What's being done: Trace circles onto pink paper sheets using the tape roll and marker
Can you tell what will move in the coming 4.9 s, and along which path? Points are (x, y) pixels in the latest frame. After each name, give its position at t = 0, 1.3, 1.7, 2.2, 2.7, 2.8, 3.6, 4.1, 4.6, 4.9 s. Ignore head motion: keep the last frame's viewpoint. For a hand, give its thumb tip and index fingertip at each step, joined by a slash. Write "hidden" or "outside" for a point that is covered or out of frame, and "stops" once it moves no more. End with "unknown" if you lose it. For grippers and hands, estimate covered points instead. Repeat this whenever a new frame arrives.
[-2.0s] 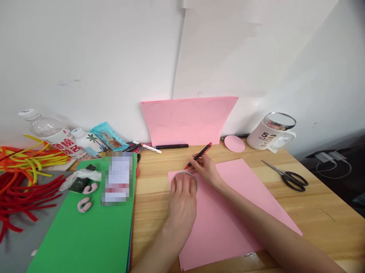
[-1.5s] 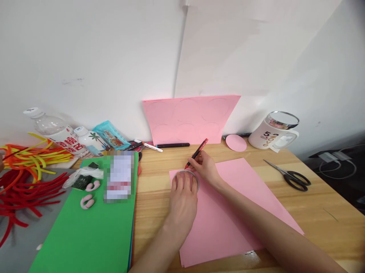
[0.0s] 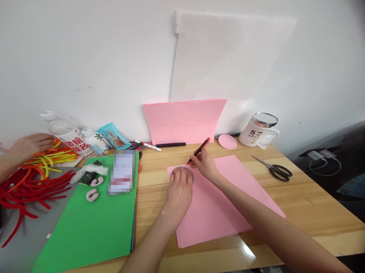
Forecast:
black marker with red ends: (198, 151) (167, 162) (181, 151) (166, 154) (159, 170) (163, 163) (199, 212) (182, 206) (176, 211) (181, 215)
right hand: (191, 156)/(195, 155) (168, 170)/(167, 165) (178, 159)/(177, 154) (170, 163)/(166, 158) (164, 176)/(159, 171) (164, 171)/(163, 167) (191, 207)/(184, 202) (186, 203)/(176, 199) (180, 203)/(174, 202) (185, 210)/(179, 208)

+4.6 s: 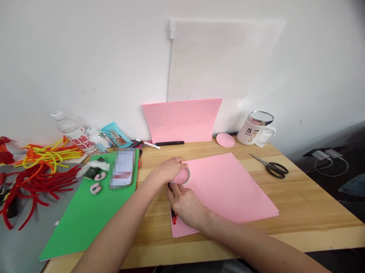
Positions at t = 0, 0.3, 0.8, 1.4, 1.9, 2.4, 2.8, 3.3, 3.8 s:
black marker with red ends: (172, 204) (176, 208) (202, 207) (208, 178) (208, 192) (198, 200) (212, 192) (242, 184) (229, 190)
left hand: (177, 172)/(184, 174) (177, 172)/(185, 174) (178, 171)/(185, 173) (177, 183)/(186, 173) (176, 182)/(186, 173) (176, 184)/(185, 173) (177, 183)/(184, 175) (175, 182)/(176, 186) (173, 181)/(175, 184)
right hand: (176, 197)/(171, 196) (180, 204)/(174, 201) (205, 211)/(190, 199) (199, 176)/(197, 175) (200, 189)/(196, 184) (192, 197)/(187, 194) (203, 190)/(198, 186) (235, 185)/(229, 176) (222, 192)/(216, 184)

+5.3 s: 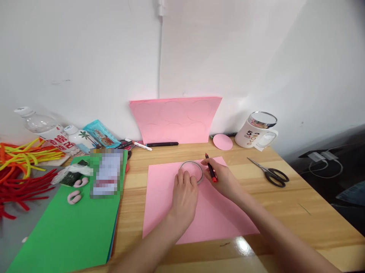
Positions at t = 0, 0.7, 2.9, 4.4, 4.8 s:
black marker with red ends: (211, 168) (206, 169) (239, 142) (235, 122) (205, 172)
thin tape roll: (191, 172) (187, 173) (186, 178) (185, 173) (186, 171)
pink sheet with traced circles: (176, 121) (176, 121) (182, 159) (177, 122) (177, 122)
left hand: (187, 190)/(193, 186) (190, 191)/(191, 184) (183, 189)/(189, 189) (186, 186)/(188, 184) (184, 188)/(190, 176)
right hand: (207, 171)/(202, 167) (198, 169)/(196, 165) (216, 150)/(223, 140) (226, 121)/(228, 110) (201, 172)/(195, 168)

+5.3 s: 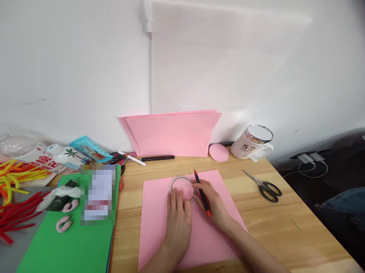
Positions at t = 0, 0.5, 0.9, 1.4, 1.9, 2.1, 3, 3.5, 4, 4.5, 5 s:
black marker with red ends: (202, 193) (202, 191) (203, 191) (203, 192) (202, 192) (204, 191) (191, 163) (186, 163) (185, 162) (191, 161) (207, 171)
left hand: (181, 210)/(187, 198) (182, 210)/(187, 200) (184, 210)/(188, 200) (184, 211)/(189, 201) (183, 203)/(191, 186) (182, 201)/(191, 186) (182, 198)/(190, 187) stops
right hand: (196, 195)/(192, 188) (197, 192)/(192, 185) (196, 193)/(192, 186) (196, 195)/(192, 188) (196, 195)/(192, 188) (199, 192)/(194, 187) (186, 164)/(187, 164) (180, 165)/(182, 164) (180, 165)/(180, 160) (186, 164)/(185, 161) (200, 173)/(202, 173)

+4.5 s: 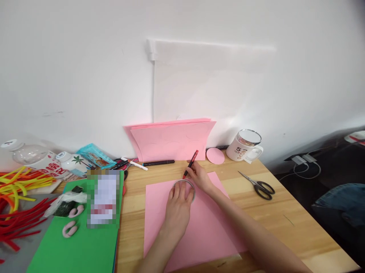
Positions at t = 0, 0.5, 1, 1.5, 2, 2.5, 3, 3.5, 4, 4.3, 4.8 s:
black marker with red ends: (190, 164) (206, 173) (219, 189) (212, 189) (216, 208) (212, 233) (207, 229) (212, 222) (220, 220) (209, 232) (198, 230)
left hand: (183, 199)/(191, 190) (183, 199)/(191, 190) (187, 198)/(191, 196) (189, 197)/(191, 197) (190, 196)/(192, 196) (190, 199)/(193, 194) (190, 198)/(193, 195) (188, 198)/(192, 195) (188, 198)/(192, 194) (188, 200)/(192, 193) (187, 200)/(193, 191)
right hand: (186, 167)/(186, 165) (200, 175)/(201, 175) (208, 184)/(206, 185) (202, 188)/(199, 187) (205, 202)/(201, 200) (200, 225)/(194, 219) (199, 226)/(191, 219) (203, 220)/(195, 213) (210, 217)/(202, 211) (200, 229)/(192, 221) (193, 223)/(184, 218)

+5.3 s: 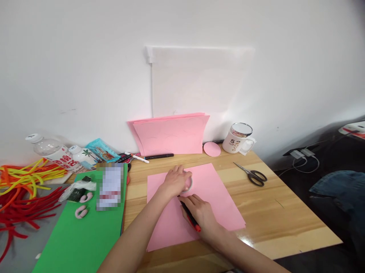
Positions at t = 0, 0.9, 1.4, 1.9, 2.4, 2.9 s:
black marker with red ends: (189, 215) (175, 159) (161, 177) (162, 171) (177, 155) (214, 160)
left hand: (185, 187)/(190, 180) (189, 190)/(192, 179) (197, 183)/(193, 177) (194, 188)/(194, 180) (186, 190)/(190, 178) (182, 189)/(188, 185)
right hand: (189, 211)/(179, 201) (175, 166)/(172, 163) (167, 182)/(164, 183) (164, 175)/(162, 174) (177, 160)/(177, 158) (205, 160)/(206, 163)

